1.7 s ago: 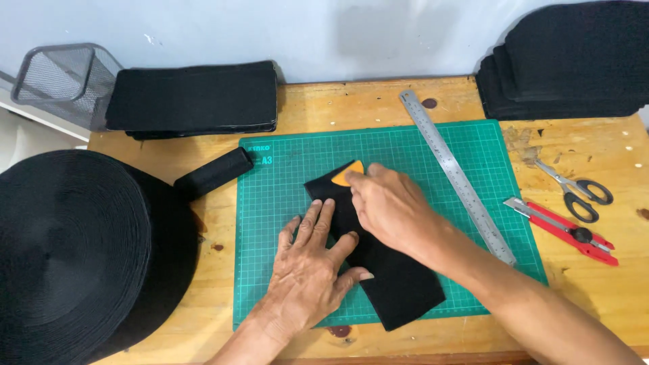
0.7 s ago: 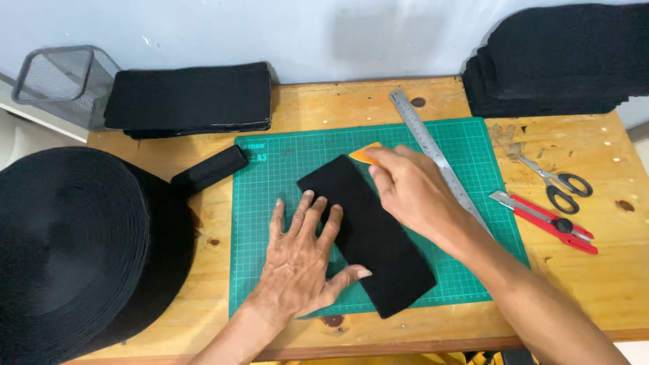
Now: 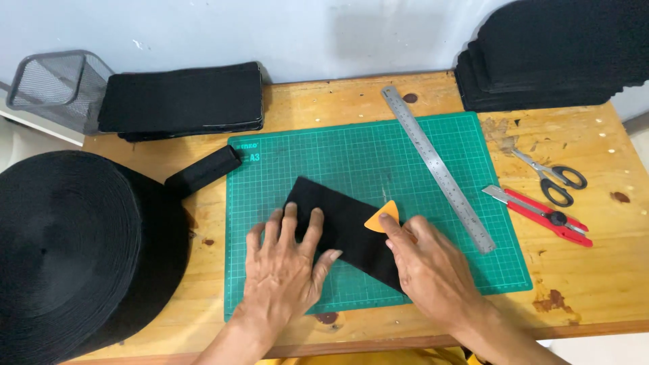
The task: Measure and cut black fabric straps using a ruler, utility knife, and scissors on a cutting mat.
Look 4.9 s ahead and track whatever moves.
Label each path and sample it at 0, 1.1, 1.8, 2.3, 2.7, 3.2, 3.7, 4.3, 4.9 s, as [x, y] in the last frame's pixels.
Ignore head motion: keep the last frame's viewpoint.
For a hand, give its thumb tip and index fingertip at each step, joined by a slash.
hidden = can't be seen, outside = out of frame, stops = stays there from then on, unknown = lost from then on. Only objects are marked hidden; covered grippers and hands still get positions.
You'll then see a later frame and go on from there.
black fabric strap piece: [350, 231] [343, 239] [347, 221] [345, 223] [345, 220] [344, 222] [345, 218] [350, 215] [350, 213]
orange plastic scraper: [384, 219] [322, 202] [354, 223] [339, 209] [367, 227] [363, 211] [378, 217] [383, 184] [402, 203]
left hand: [338, 250]/[316, 210] [341, 251]/[319, 230] [344, 255]/[319, 234] [350, 258]/[334, 232] [353, 265]/[338, 229] [364, 276]/[347, 234] [374, 285]/[366, 236] [391, 286]/[387, 232] [393, 284]/[389, 226]
right hand: [388, 245]/[381, 217] [331, 221]/[322, 206] [360, 246]/[351, 218] [340, 231]/[338, 205] [380, 256]/[365, 221] [367, 231]/[361, 206] [385, 237]/[376, 211] [386, 202]/[380, 179] [406, 223]/[397, 199]

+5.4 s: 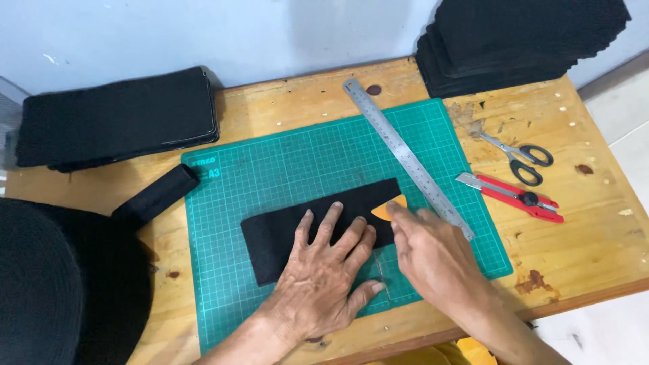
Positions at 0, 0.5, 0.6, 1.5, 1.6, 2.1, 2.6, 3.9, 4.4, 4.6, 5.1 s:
black fabric strap piece: [327, 225] [326, 226] [327, 227] [364, 267] [365, 266] [366, 268] [364, 268] stops
orange plastic scraper: [391, 209] [396, 193] [395, 177] [376, 224] [370, 217] [360, 198] [361, 214] [305, 192] [331, 213] [316, 205] [320, 195]
left hand: [383, 287]/[373, 229] [379, 283]/[374, 230] [382, 278]/[374, 229] [375, 288]/[345, 248] [377, 288]/[363, 247] [373, 290]/[364, 244] [374, 290]/[364, 244] [374, 285]/[361, 244] [376, 282]/[363, 243] [373, 283]/[365, 250] [377, 285]/[362, 244]
right hand: [396, 228]/[388, 203] [399, 208]/[389, 189] [399, 189]/[389, 174] [383, 242]/[368, 219] [381, 238]/[364, 211] [368, 216]/[354, 194] [377, 233]/[357, 209] [317, 201]/[305, 193] [343, 229]/[331, 215] [330, 221]/[319, 212] [329, 207]/[322, 200]

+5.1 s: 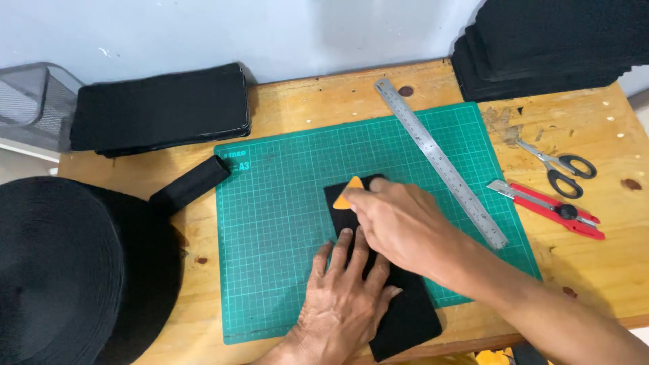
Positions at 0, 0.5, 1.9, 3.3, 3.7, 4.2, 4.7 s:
black fabric strap piece: [383, 266] [385, 265] [359, 243] [348, 220] [389, 208] [389, 195] [349, 187]
orange plastic scraper: [350, 194] [365, 200] [468, 139] [485, 163] stops
left hand: [398, 287]/[386, 245] [398, 286]/[386, 248] [365, 265]/[342, 210] [320, 198]/[318, 175] [332, 225]/[355, 226] [349, 246]/[355, 227] [294, 186]/[273, 167]
right hand: [355, 206]/[348, 199] [374, 216]/[360, 204] [466, 149]/[473, 140] [376, 229]/[362, 229] [414, 194]/[401, 181] [438, 155]/[443, 138] [421, 185]/[423, 154]

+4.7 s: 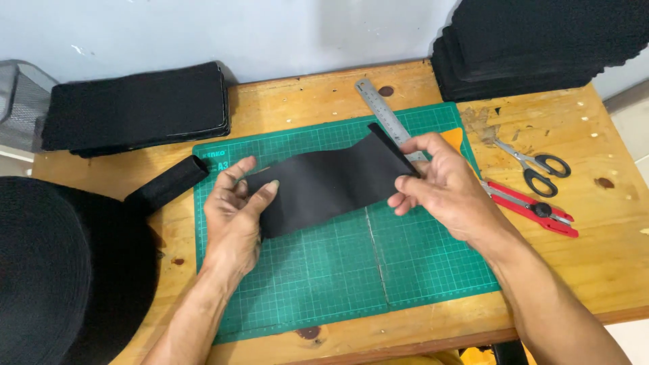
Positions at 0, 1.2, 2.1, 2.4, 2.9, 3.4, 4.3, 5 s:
black fabric strap piece: [327, 187] [294, 160] [250, 153] [283, 163] [322, 151] [345, 159] [309, 166] [318, 169]
black-handled scissors: [525, 161] [527, 161] [539, 149] [531, 146] [376, 179] [367, 172] [362, 163] [375, 162]
left hand: [271, 186]/[252, 166] [291, 199]/[259, 178] [271, 186]/[288, 172] [289, 192]/[269, 169] [326, 187]/[310, 174] [354, 221]/[346, 200] [338, 201]/[301, 165] [304, 179]/[302, 161]
right hand: [397, 184]/[400, 153] [551, 179]/[556, 173] [554, 172]/[552, 166] [538, 184]/[549, 157] [358, 198]/[359, 183] [355, 197]/[373, 163] [353, 190]/[376, 158] [372, 182]/[395, 148]

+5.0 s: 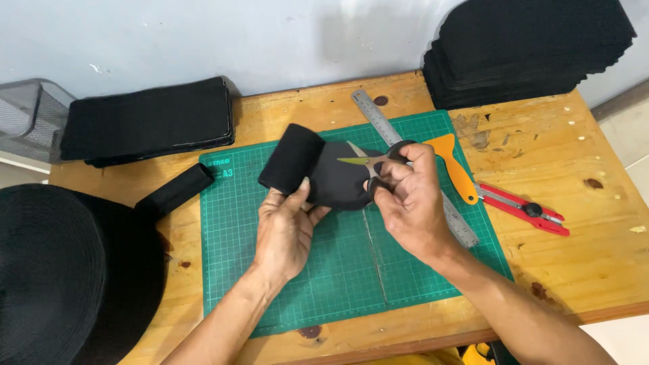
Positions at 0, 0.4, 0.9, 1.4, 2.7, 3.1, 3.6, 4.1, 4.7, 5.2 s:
black fabric strap piece: [318, 172] [316, 174] [290, 169] [257, 129] [259, 136] [263, 138] [263, 138] [266, 140] [271, 143] [294, 158]
black-handled scissors: [370, 163] [371, 151] [352, 145] [350, 159] [342, 171] [347, 169] [345, 170] [349, 167] [351, 166] [392, 136]
left hand: [305, 182]/[303, 166] [344, 208]/[328, 177] [342, 186]/[329, 163] [313, 139]/[290, 114] [320, 142]/[302, 109] [322, 144]/[306, 115] [323, 146]/[305, 117] [328, 151]/[312, 124] [331, 156]/[317, 129] [347, 167]/[345, 143]
right hand: [369, 184]/[390, 151] [364, 174]/[388, 144] [343, 175]/[363, 146] [340, 181]/[346, 190] [335, 193]/[341, 204] [343, 190]/[346, 199] [338, 190]/[345, 201] [342, 188]/[346, 199] [341, 187]/[349, 202] [370, 153]/[373, 152]

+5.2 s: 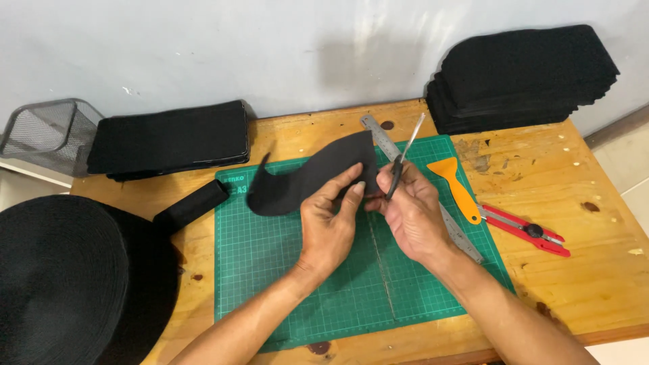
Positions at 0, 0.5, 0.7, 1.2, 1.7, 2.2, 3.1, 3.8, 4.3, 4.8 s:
black fabric strap piece: [310, 176] [356, 171] [347, 181] [324, 211] [324, 212] [316, 209] [294, 214] [298, 219] stops
black-handled scissors: [402, 158] [387, 154] [367, 170] [362, 174] [358, 177] [373, 173] [355, 201] stops
left hand: [360, 186]/[359, 164] [355, 159]/[350, 167] [368, 196]/[341, 134] [344, 182]/[337, 159] [334, 174]/[323, 151] [332, 178]/[314, 163] [323, 180]/[313, 152] [331, 182]/[322, 154] [328, 181]/[321, 153] [332, 185]/[327, 157]
right hand: [381, 173]/[383, 173] [384, 183]/[398, 157] [361, 201]/[373, 173] [369, 199]/[389, 172] [365, 203]/[382, 174] [364, 197]/[371, 196] [353, 222]/[364, 231] stops

